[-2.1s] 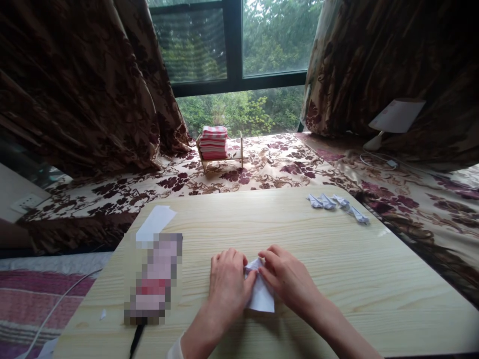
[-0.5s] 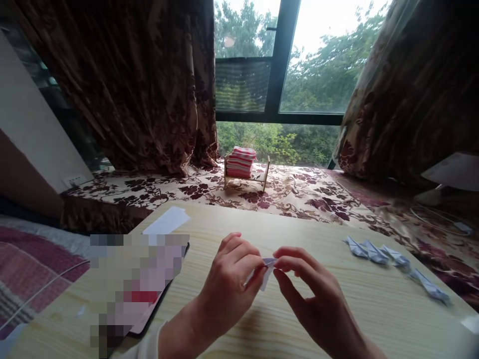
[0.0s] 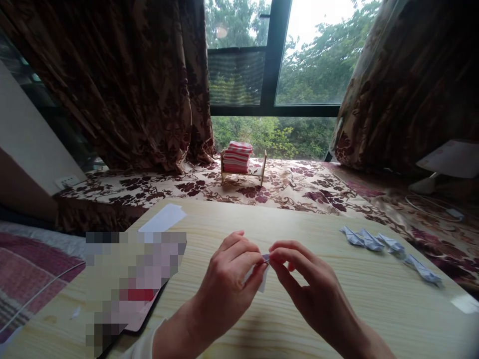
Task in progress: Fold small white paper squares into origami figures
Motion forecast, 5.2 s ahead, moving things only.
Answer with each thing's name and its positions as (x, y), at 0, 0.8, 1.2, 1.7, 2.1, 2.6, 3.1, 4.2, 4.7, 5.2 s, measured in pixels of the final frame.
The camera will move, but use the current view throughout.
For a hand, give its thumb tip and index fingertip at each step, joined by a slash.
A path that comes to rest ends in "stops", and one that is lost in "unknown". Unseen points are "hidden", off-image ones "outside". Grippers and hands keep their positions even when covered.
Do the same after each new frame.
partly folded white paper square: (264, 269) (262, 285) (264, 281) (262, 279) (261, 280) (265, 287) (266, 288) (268, 293) (272, 289) (274, 283)
left hand: (262, 262)/(270, 268) (266, 264)/(273, 269) (272, 270)/(276, 269) (268, 270)/(272, 274) (265, 266)/(270, 274) (265, 267)/(268, 273) (265, 268)/(268, 274) (265, 266)/(261, 246) (265, 260)/(258, 245) (266, 276)/(277, 267)
right hand: (276, 263)/(268, 262) (275, 266)/(268, 266) (279, 264)/(271, 266) (278, 263)/(271, 267) (275, 268)/(270, 266) (278, 267)/(273, 268) (278, 266)/(273, 268) (280, 256)/(272, 270) (274, 268)/(270, 251) (278, 264)/(276, 268)

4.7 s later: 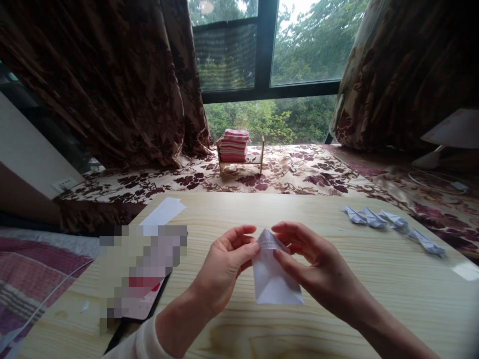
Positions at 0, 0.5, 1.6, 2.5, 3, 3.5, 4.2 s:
partly folded white paper square: (272, 271) (275, 265) (276, 264) (276, 260) (276, 267) (271, 278) (274, 276)
left hand: (264, 244)/(257, 230) (266, 260)/(277, 250) (263, 263)/(279, 255) (262, 257)/(278, 250) (268, 253)/(278, 252) (264, 251)/(275, 260) (266, 261)/(272, 269)
right hand: (274, 251)/(269, 234) (278, 247)/(276, 251) (272, 254)/(271, 256) (276, 250)/(278, 247) (274, 250)/(278, 255) (272, 249)/(274, 261) (276, 250)/(275, 258)

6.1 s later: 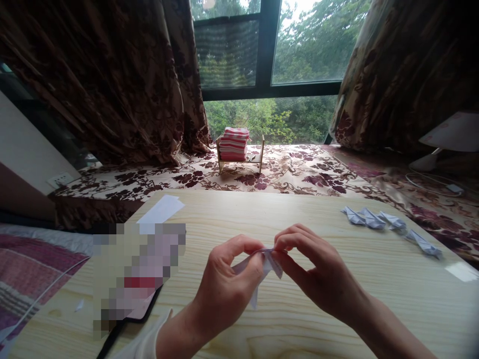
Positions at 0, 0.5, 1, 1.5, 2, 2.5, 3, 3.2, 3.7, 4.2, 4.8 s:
partly folded white paper square: (263, 267) (262, 273) (264, 279) (265, 277) (275, 276) (280, 279) (282, 277) (282, 279) (263, 225) stops
left hand: (263, 253)/(270, 259) (262, 248)/(266, 256) (267, 251)/(273, 255) (268, 251)/(270, 251) (266, 254)/(269, 260) (265, 251)/(269, 266) (270, 264)/(272, 272) (269, 263)/(271, 270) (261, 240)/(258, 243) (269, 247)/(267, 255) (269, 248)/(263, 266)
right hand: (276, 253)/(279, 262) (276, 250)/(277, 249) (280, 242)/(273, 254) (274, 249)/(274, 260) (273, 254)/(276, 270) (272, 252)/(279, 270) (273, 250)/(280, 266) (275, 247)/(279, 264) (278, 237)/(274, 249) (274, 242)/(276, 257) (272, 245)/(273, 260)

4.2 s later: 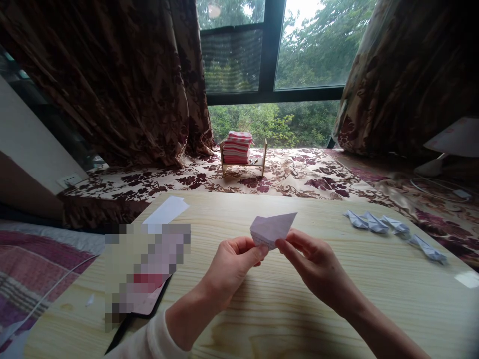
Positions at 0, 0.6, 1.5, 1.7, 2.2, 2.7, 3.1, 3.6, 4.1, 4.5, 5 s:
left hand: (272, 247)/(271, 255) (273, 248)/(267, 265) (273, 246)/(274, 251) (269, 242)/(270, 251) (267, 242)/(266, 256) (267, 241)/(267, 256) (266, 242)/(268, 255) (266, 242)/(268, 253) (267, 242)/(265, 257) (266, 241)/(264, 258) (267, 242)/(268, 255)

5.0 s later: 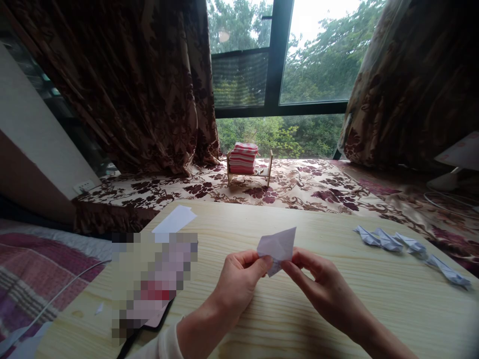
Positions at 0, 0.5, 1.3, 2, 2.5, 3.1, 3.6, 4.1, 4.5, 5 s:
left hand: (277, 257)/(278, 271) (277, 257)/(280, 269) (275, 256)/(277, 270) (276, 257)/(278, 274) (274, 258)/(279, 272) (275, 258)/(276, 272) (275, 258)/(278, 271) (281, 261)/(284, 262) (278, 259)/(283, 267) (273, 253)/(275, 264)
right hand: (282, 262)/(284, 278) (282, 262)/(285, 278) (281, 262)/(283, 279) (281, 263)/(284, 279) (280, 264)/(282, 279) (280, 264)/(284, 280) (280, 264)/(285, 281) (282, 263)/(286, 282) (281, 264)/(285, 280) (293, 250)/(290, 264)

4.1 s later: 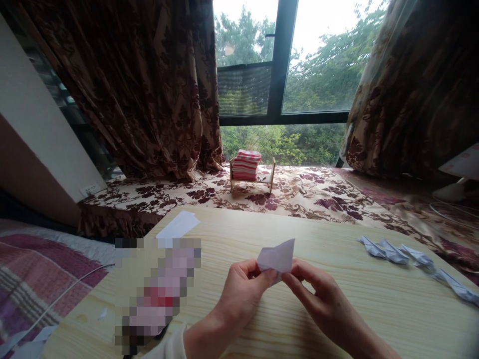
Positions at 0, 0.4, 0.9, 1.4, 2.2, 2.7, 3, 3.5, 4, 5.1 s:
partly folded white paper square: (277, 258) (277, 259) (281, 261) (290, 277) (277, 281) (277, 286) stops
left hand: (285, 270)/(288, 271) (282, 268)/(286, 277) (277, 261)/(279, 273) (284, 276)/(283, 288) (264, 268)/(264, 280) (266, 271)/(265, 281) (266, 271)/(263, 280) (265, 279)/(268, 281) (264, 273)/(264, 278) (265, 281)/(265, 282)
right hand: (285, 272)/(290, 292) (285, 274)/(289, 290) (296, 259)/(293, 274) (292, 262)/(291, 273) (288, 285)/(295, 293) (284, 278)/(289, 290) stops

